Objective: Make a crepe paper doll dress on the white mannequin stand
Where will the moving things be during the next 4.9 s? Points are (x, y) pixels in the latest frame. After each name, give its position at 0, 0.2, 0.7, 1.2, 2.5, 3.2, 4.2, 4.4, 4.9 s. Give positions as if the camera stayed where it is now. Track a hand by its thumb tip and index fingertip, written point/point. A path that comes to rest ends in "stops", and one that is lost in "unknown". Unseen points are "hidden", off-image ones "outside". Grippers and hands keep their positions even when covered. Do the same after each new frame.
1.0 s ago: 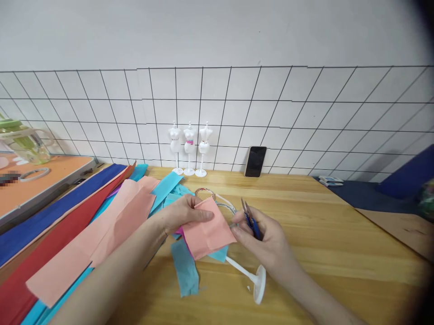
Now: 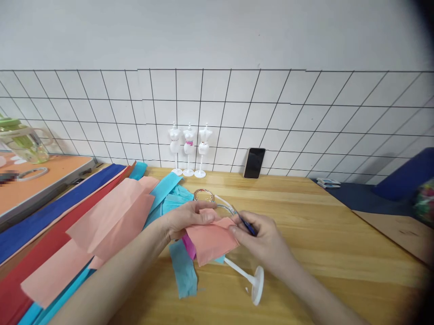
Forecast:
blue thread snips: (247, 225) (248, 208) (256, 204) (247, 241) (253, 220) (250, 229) (234, 233) stops
wide peach crepe paper piece: (212, 238) (217, 236) (218, 231) (216, 229) (223, 240) (221, 237) (202, 201) stops
left hand: (215, 218)/(220, 207) (212, 222)/(217, 196) (212, 221)/(214, 192) (215, 222)/(211, 212) (221, 235)/(218, 237) (237, 235)/(233, 234) (208, 193)/(206, 192) (210, 195)/(208, 195) (210, 197)/(207, 196)
right hand: (230, 225)/(239, 234) (232, 216)/(243, 222) (238, 209)/(242, 214) (241, 235)/(227, 234) (237, 221)/(227, 208) (238, 232)/(244, 243) (228, 216)/(222, 236) (227, 216)/(221, 234) (226, 217)/(220, 233)

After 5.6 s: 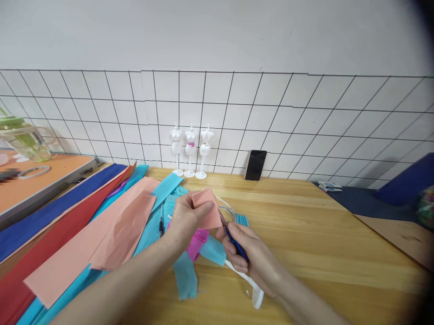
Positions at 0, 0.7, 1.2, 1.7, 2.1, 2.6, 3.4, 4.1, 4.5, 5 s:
blue thread snips: (233, 240) (233, 237) (232, 238) (232, 239) (232, 240) (233, 239) (232, 240) (235, 240) (239, 235) (242, 236)
wide peach crepe paper piece: (207, 209) (207, 210) (208, 211) (208, 212) (208, 212) (208, 210) (207, 211) (210, 215) (212, 218) (216, 227)
left hand: (218, 201)/(214, 202) (215, 201)/(212, 203) (218, 202)/(215, 202) (218, 204)/(216, 204) (219, 203)/(216, 204) (217, 204)/(212, 206) (215, 204)/(214, 205) (220, 205)/(217, 207) (221, 210)/(215, 207) (219, 220)/(202, 225)
right hand: (227, 221)/(221, 236) (228, 218)/(222, 238) (228, 221)/(224, 239) (228, 222)/(227, 242) (227, 224)/(228, 244) (228, 223)/(226, 241) (228, 223)/(226, 243) (230, 218)/(224, 240) (233, 216)/(228, 239) (235, 220)/(239, 239)

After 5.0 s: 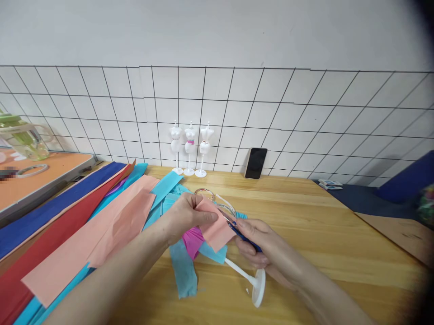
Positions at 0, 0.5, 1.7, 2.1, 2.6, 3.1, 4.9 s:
blue thread snips: (242, 235) (237, 229) (235, 228) (234, 226) stops
right hand: (234, 218)/(239, 237) (234, 220)/(254, 245) (234, 222)/(250, 241) (234, 221)/(249, 239) (236, 221)/(251, 239) (234, 220)/(247, 242) (236, 221)/(255, 240)

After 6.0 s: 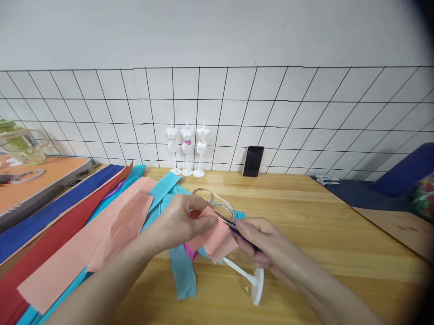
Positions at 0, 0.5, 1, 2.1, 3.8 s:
wide peach crepe paper piece: (218, 237) (222, 239) (224, 239) (226, 244) (225, 248)
peach crepe paper strip: (218, 210) (188, 219) (158, 229) stops
left hand: (213, 217)/(206, 228) (223, 220)/(217, 230) (224, 221)/(212, 230) (220, 224)/(207, 233) (224, 233)/(208, 240)

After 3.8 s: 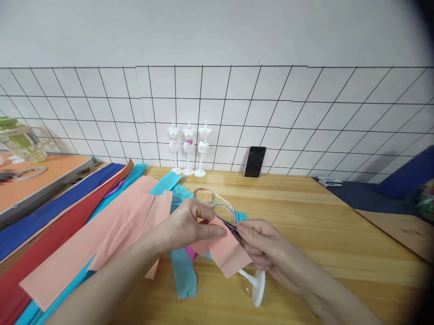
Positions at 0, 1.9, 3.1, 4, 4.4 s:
blue thread snips: (237, 232) hidden (271, 279) stops
wide peach crepe paper piece: (227, 248) (222, 250) (233, 231) (228, 221) (232, 220)
left hand: (227, 233)/(210, 240) (225, 243)/(219, 248) (201, 297)/(184, 282) (234, 216)/(249, 217) (245, 228)/(252, 216)

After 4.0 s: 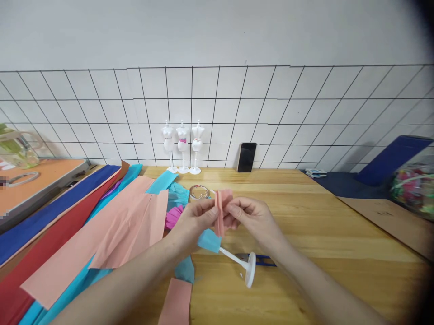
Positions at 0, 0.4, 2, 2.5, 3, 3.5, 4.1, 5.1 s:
wide peach crepe paper piece: (220, 212) (224, 211) (211, 208) (225, 206) (226, 208) (220, 198) (216, 201) (200, 311)
left hand: (225, 207)/(238, 207) (235, 216)/(241, 206) unknown
right hand: (225, 203)/(226, 215) (220, 212)/(225, 221) (244, 191)/(250, 196) (262, 185)/(259, 183) (257, 185)/(264, 190) (249, 186)/(252, 191) (244, 189)/(249, 195) (247, 215)/(236, 219)

